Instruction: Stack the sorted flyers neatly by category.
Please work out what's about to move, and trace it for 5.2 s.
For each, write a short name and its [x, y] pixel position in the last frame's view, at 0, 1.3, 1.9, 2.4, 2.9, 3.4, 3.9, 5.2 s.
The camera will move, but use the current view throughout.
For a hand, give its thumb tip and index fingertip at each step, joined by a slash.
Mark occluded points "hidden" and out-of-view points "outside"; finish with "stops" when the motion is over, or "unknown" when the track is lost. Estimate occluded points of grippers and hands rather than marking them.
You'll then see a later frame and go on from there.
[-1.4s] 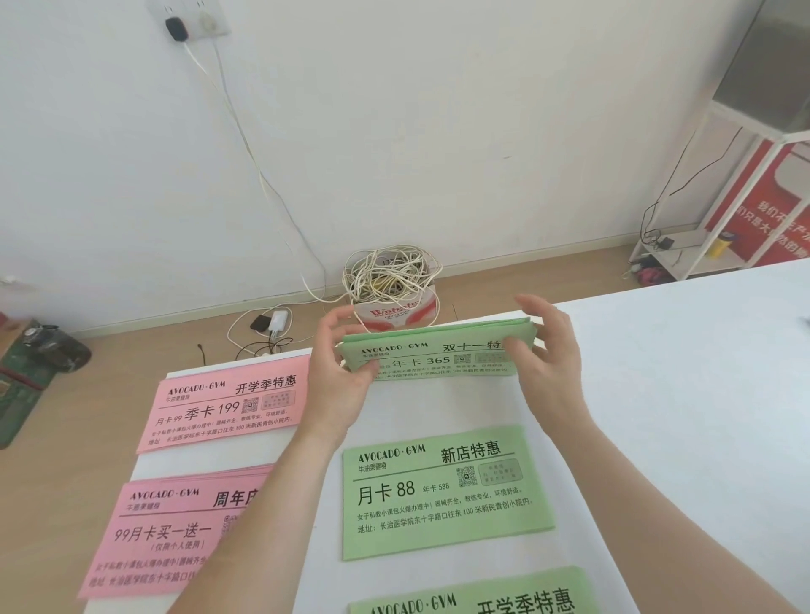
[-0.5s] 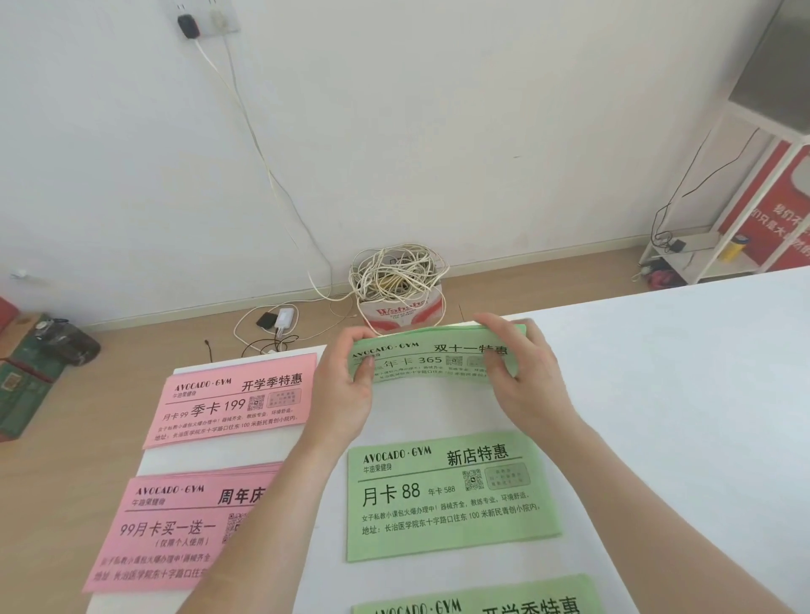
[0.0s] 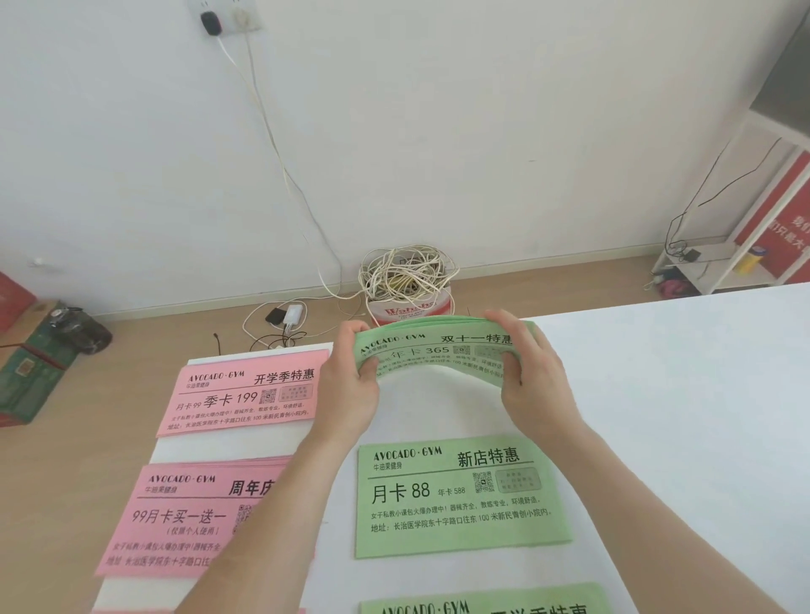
green 365 annual-card flyer stack: [438, 347] [445, 376] [446, 372] stops
pink anniversary flyer stack: [202, 516] [202, 516] [202, 516] [202, 516] [202, 516] [202, 516] [202, 516] [162, 535]
left hand: [372, 360]/[371, 333] [421, 410]/[425, 339] [424, 410]/[426, 325] [424, 549]/[443, 432] [421, 439]/[422, 371] [398, 404]/[402, 376] [283, 430]/[308, 353] [135, 574]/[183, 452]
right hand: [514, 359]/[483, 310] [492, 371]/[481, 313] [479, 410]/[456, 324] [509, 555]/[465, 431] [510, 553]/[471, 433] [509, 545]/[472, 428] [404, 550]/[376, 422] [265, 580]/[257, 450]

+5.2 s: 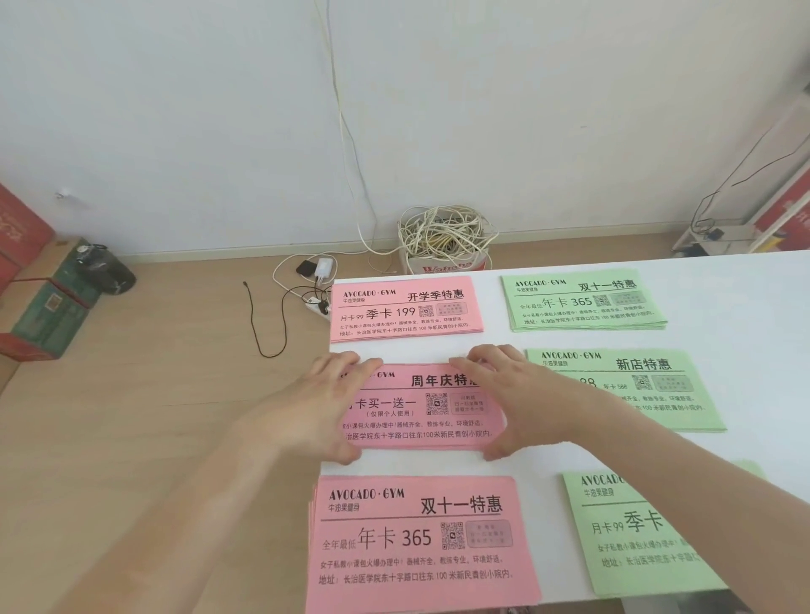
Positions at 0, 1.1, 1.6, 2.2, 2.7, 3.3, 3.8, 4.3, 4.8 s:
left hand: [359, 446]/[380, 351] [355, 390]/[354, 372] [356, 451]/[366, 354] [378, 508]/[385, 391] [380, 613]/[399, 476] outside/[386, 463] [369, 519]/[343, 448] [369, 534]/[351, 443] outside/[403, 470]
right hand: [479, 453]/[448, 352] [491, 380]/[497, 342] [475, 458]/[450, 353] [477, 578]/[440, 425] outside/[433, 479] [443, 576]/[467, 460] [493, 526]/[515, 463] [501, 538]/[512, 471] outside/[469, 485]

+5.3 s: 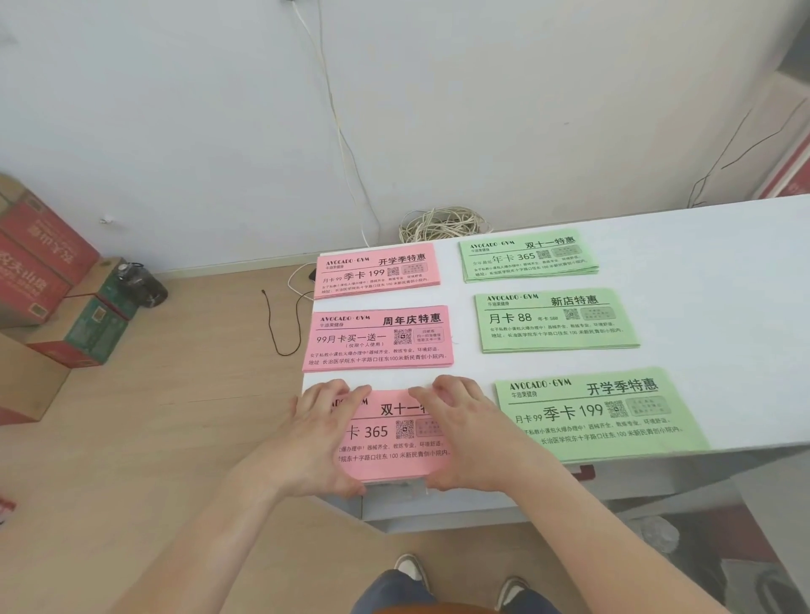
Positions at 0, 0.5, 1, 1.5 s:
left hand: [368, 486]/[365, 377] [452, 433]/[432, 373] [474, 277]/[469, 262] [476, 270]/[472, 259]
right hand: [427, 480]/[411, 385] [456, 434]/[465, 357] [598, 278]/[603, 252] [592, 268]/[586, 249]

